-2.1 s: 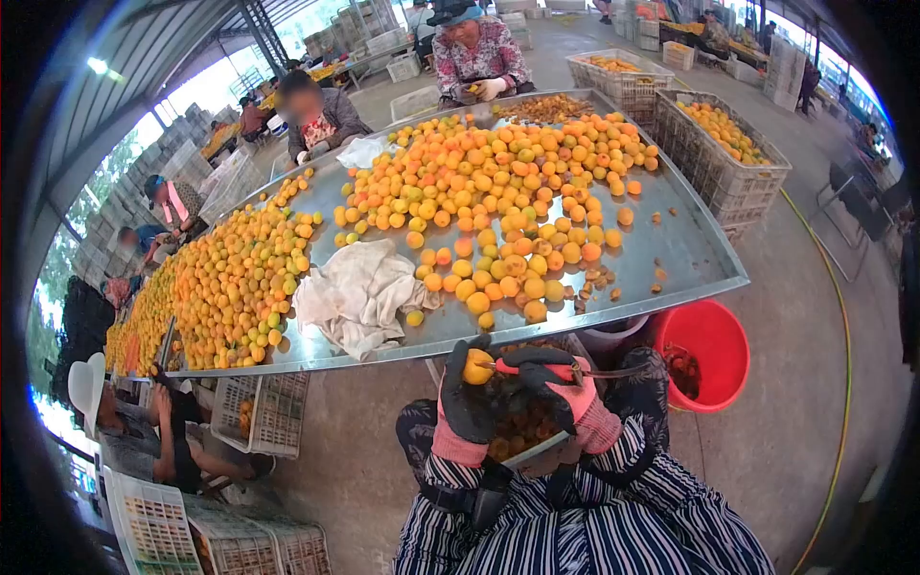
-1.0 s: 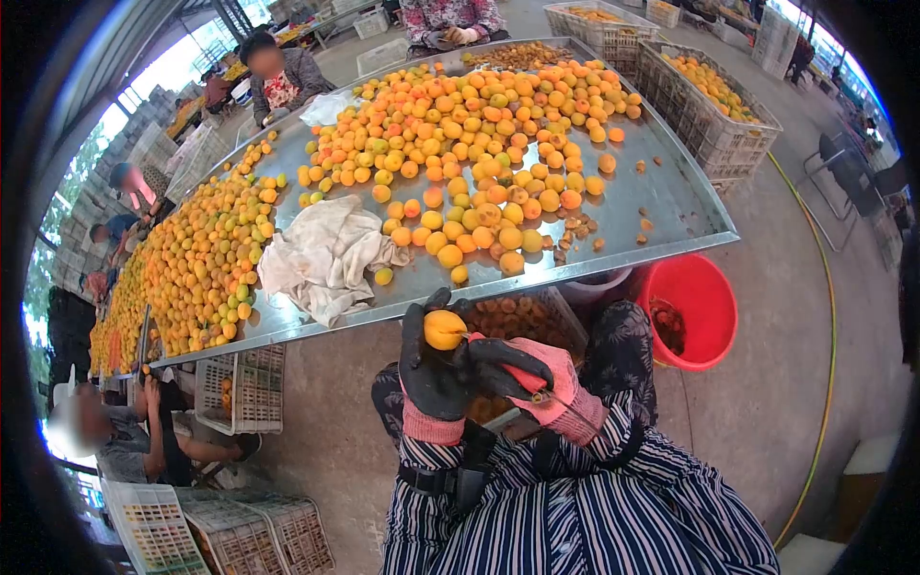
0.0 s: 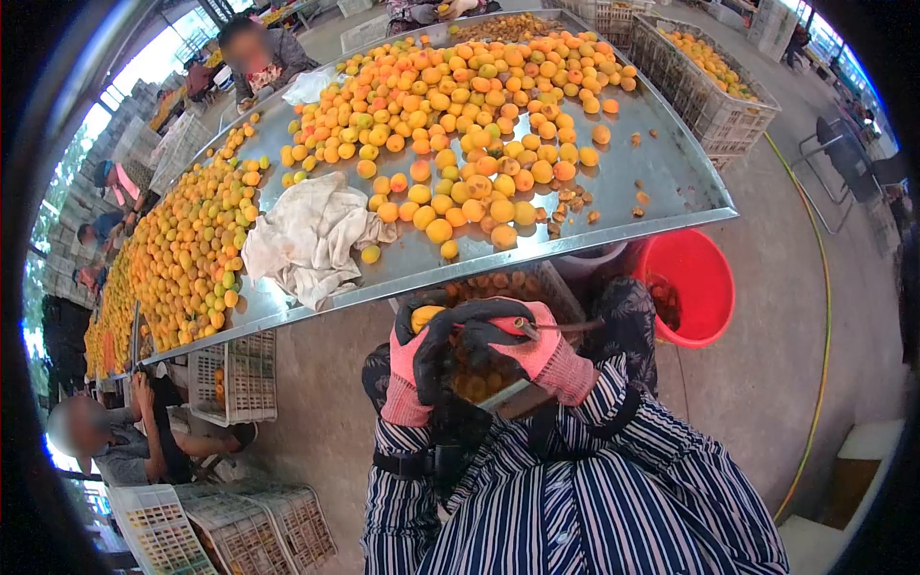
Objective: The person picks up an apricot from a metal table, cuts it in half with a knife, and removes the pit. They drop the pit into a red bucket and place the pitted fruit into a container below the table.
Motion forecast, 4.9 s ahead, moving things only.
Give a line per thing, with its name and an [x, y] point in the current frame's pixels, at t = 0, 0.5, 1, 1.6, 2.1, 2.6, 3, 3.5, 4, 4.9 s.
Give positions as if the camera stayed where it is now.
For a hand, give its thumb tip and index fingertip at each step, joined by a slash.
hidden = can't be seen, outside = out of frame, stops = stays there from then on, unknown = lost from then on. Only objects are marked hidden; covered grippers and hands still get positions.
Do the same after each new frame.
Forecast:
red-handled pitting knife: [517, 326] [516, 325] [535, 328] [538, 345] [558, 333] [541, 336] [511, 372] [502, 356] [514, 342] [507, 377]
orange apricot: [428, 319] [433, 326] [427, 315] [444, 308] [426, 312] [428, 310] [437, 312] [438, 315] [444, 329] [445, 318]
left hand: [440, 314]/[437, 300] [443, 325]/[451, 312] [402, 306]/[423, 286] [406, 308]/[446, 285] [393, 312]/[438, 289] [398, 314]/[432, 285] [412, 306]/[440, 281] [415, 306]/[436, 293] [440, 322]/[447, 308] [424, 302]/[443, 289]
right hand: [484, 342]/[476, 314] [486, 344]/[479, 324] [500, 336]/[497, 302] [491, 355]/[478, 320] [509, 333]/[499, 303] [492, 339]/[483, 306] [487, 381]/[470, 338] [476, 369]/[462, 327] [487, 355]/[473, 324] [483, 383]/[462, 345]

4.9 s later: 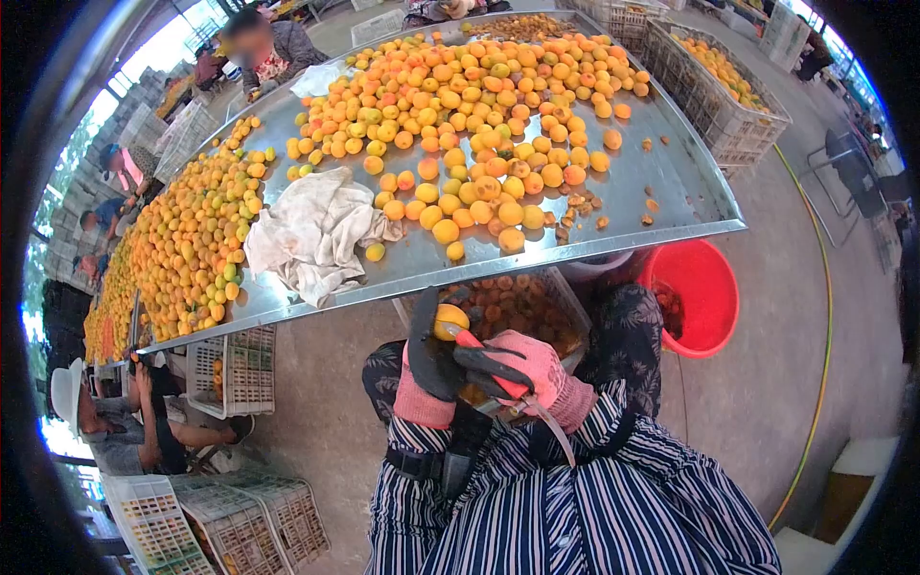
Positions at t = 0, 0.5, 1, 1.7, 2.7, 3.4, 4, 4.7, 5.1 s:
red-handled pitting knife: [512, 385] [514, 365] [539, 323] [524, 376] [528, 375] [541, 316] [555, 332] [550, 340] [536, 339]
left hand: [429, 305]/[449, 292] [465, 316]/[458, 293] [450, 317]/[467, 301] [414, 302]/[439, 286] [413, 303]/[446, 283] [457, 317]/[472, 314] [420, 304]/[456, 291] [444, 314]/[452, 291] [450, 311]/[446, 295]
right hand: [486, 389]/[468, 351] [488, 378]/[476, 336] [508, 339]/[506, 311] [496, 386]/[478, 345] [503, 387]/[484, 346] [516, 328]/[514, 305] [515, 343]/[498, 322] [508, 343]/[498, 314] [493, 342]/[491, 310]

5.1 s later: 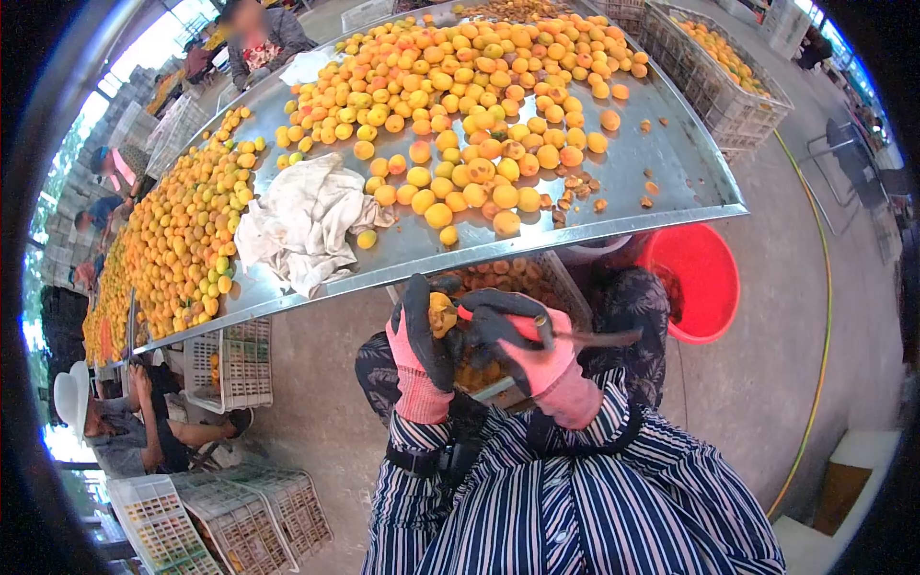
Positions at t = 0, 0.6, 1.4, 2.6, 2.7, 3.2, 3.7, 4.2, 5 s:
red-handled pitting knife: [532, 329] [542, 296] [574, 279] [575, 271] [574, 275] [555, 271] [530, 303] [571, 299] [600, 181]
orange apricot: [441, 313] [446, 327] [482, 327] [482, 319] [480, 313] [493, 318] [476, 292] [483, 285] hidden
left hand: [442, 301]/[437, 284] [462, 322]/[457, 288] [503, 337]/[497, 288] [512, 314]/[505, 288] [499, 306]/[495, 285] [521, 319]/[520, 283] [471, 276]/[488, 271] [484, 271]/[493, 253] [491, 272]/[492, 273]
right hand: [487, 333]/[485, 299] [513, 329]/[484, 303] [544, 286]/[521, 286] [543, 281]/[527, 272] [543, 287]/[527, 275] [535, 288]/[519, 285] [512, 316]/[499, 280] [554, 303]/[547, 259] [595, 186]/[609, 160]

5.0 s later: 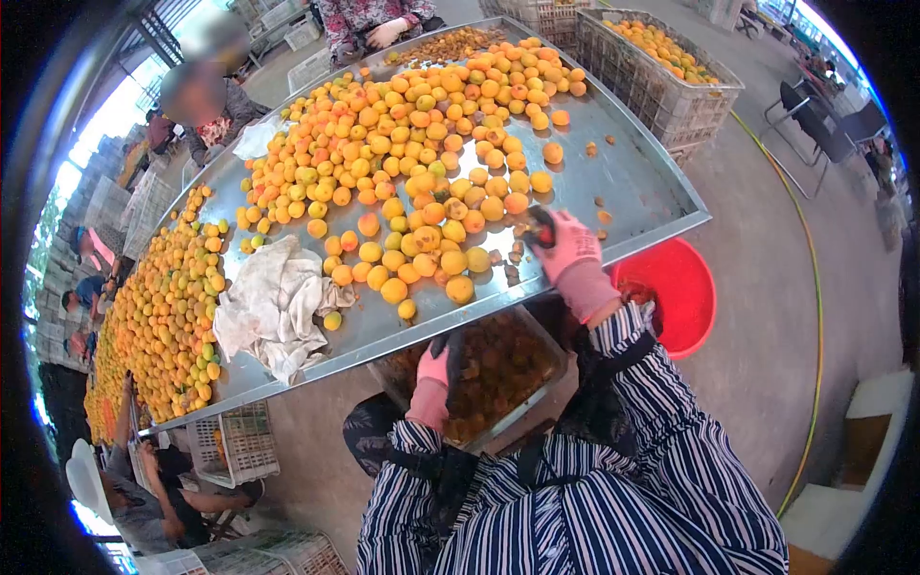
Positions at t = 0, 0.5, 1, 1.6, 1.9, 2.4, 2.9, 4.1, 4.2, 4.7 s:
red-handled pitting knife: [540, 234] [452, 239] [490, 325] [477, 404] [467, 420] [480, 357] [455, 368] [496, 320] [469, 376] [436, 443]
yellow-orange apricot: [453, 262] [443, 262] [447, 348] [449, 413] [441, 414] [364, 407] [383, 382] [368, 409] [367, 410] [372, 427]
left hand: [452, 337]/[455, 336] [428, 343]/[434, 334] [427, 373]/[431, 339] [458, 440]/[438, 373] [456, 437]/[425, 382] [342, 416]/[362, 377] [354, 384]/[392, 350] [359, 419]/[370, 376] [354, 419]/[369, 372] [360, 446]/[370, 385]
right hand: [535, 241]/[547, 210] [446, 267]/[447, 243] [473, 361]/[442, 321] [476, 436]/[439, 399] [470, 461]/[429, 419] [480, 391]/[465, 348] [463, 400]/[446, 361] [498, 347]/[495, 329] [488, 414]/[469, 371] [466, 473]/[435, 438]

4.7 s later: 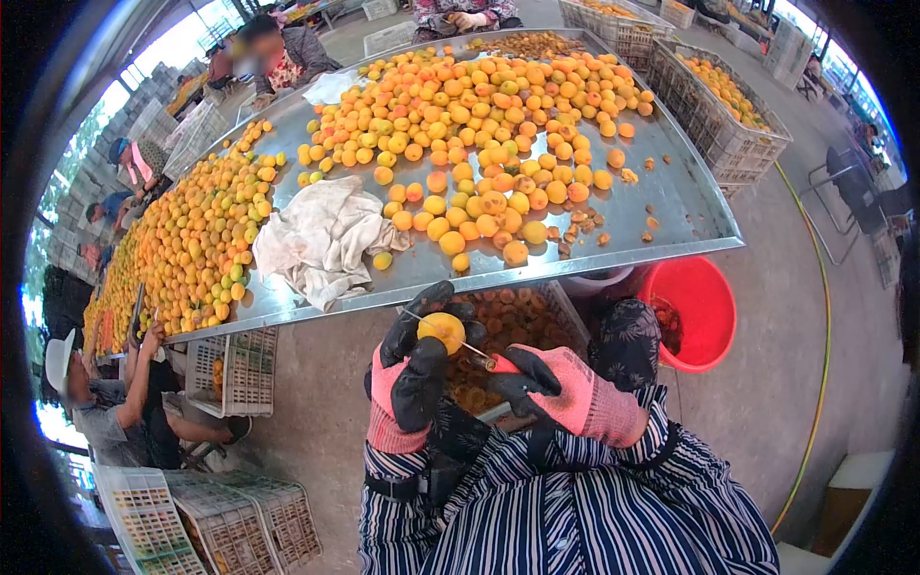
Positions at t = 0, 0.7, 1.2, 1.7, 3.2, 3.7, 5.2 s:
red-handled pitting knife: [497, 364] [494, 364] [488, 350] [484, 338] [485, 343] [477, 348] [537, 290]
yellow-orange apricot: [440, 332] [435, 317] [439, 314] [445, 307] [452, 311] [450, 323] [447, 325]
left hand: [433, 340]/[443, 295] [409, 309]/[450, 281] [410, 302]/[444, 279] [442, 316]/[456, 288] [422, 297]/[482, 290] [436, 311]/[452, 285] [424, 312]/[453, 301]
right hand: [520, 400]/[497, 358] [513, 398]/[501, 357] [504, 380]/[503, 341] [498, 369]/[492, 339] [501, 370]/[493, 333] [485, 374]/[470, 356] [531, 330]/[518, 308]

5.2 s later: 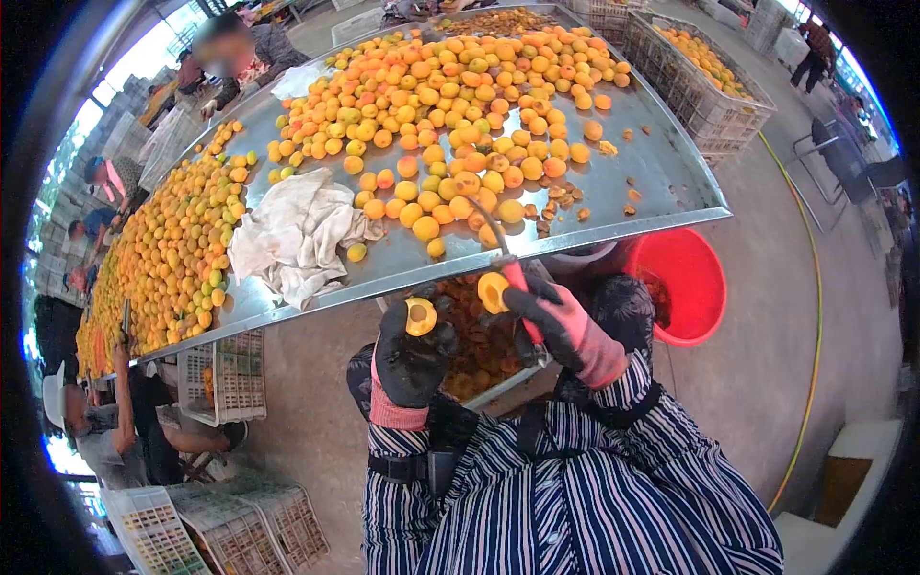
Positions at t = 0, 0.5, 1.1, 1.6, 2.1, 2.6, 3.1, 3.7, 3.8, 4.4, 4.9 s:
red-handled pitting knife: [513, 273] [580, 265] [591, 274] [599, 242] [625, 210] [561, 181] [481, 221] [542, 256] [541, 267] [488, 333] [500, 329]
yellow-orange apricot: [420, 316] [467, 306] [478, 282] [543, 203] [568, 192] [490, 306] hidden hidden hidden hidden hidden
orange apricot: [490, 236] [490, 236] [490, 236] [490, 236] [490, 236] [490, 236] [472, 252] [437, 284] [434, 289] [453, 325] [460, 329]
left hand: [395, 305]/[425, 291] [476, 302]/[473, 269] [494, 284]/[475, 235] [553, 188]/[548, 176] [572, 180]/[576, 178] [502, 282]/[497, 283] [468, 295]/[475, 290] [406, 281]/[430, 254] [404, 285]/[429, 257] [429, 318]/[450, 298] [444, 330]/[460, 299]
right hand: [509, 316]/[494, 293] [530, 285]/[512, 255] [546, 291]/[525, 276] [568, 234]/[567, 221] [602, 196]/[587, 183] [556, 188]/[561, 170] [490, 232]/[498, 209] [540, 285]/[536, 260] [549, 285]/[544, 256] [506, 361]/[480, 344] [515, 356]/[486, 341]

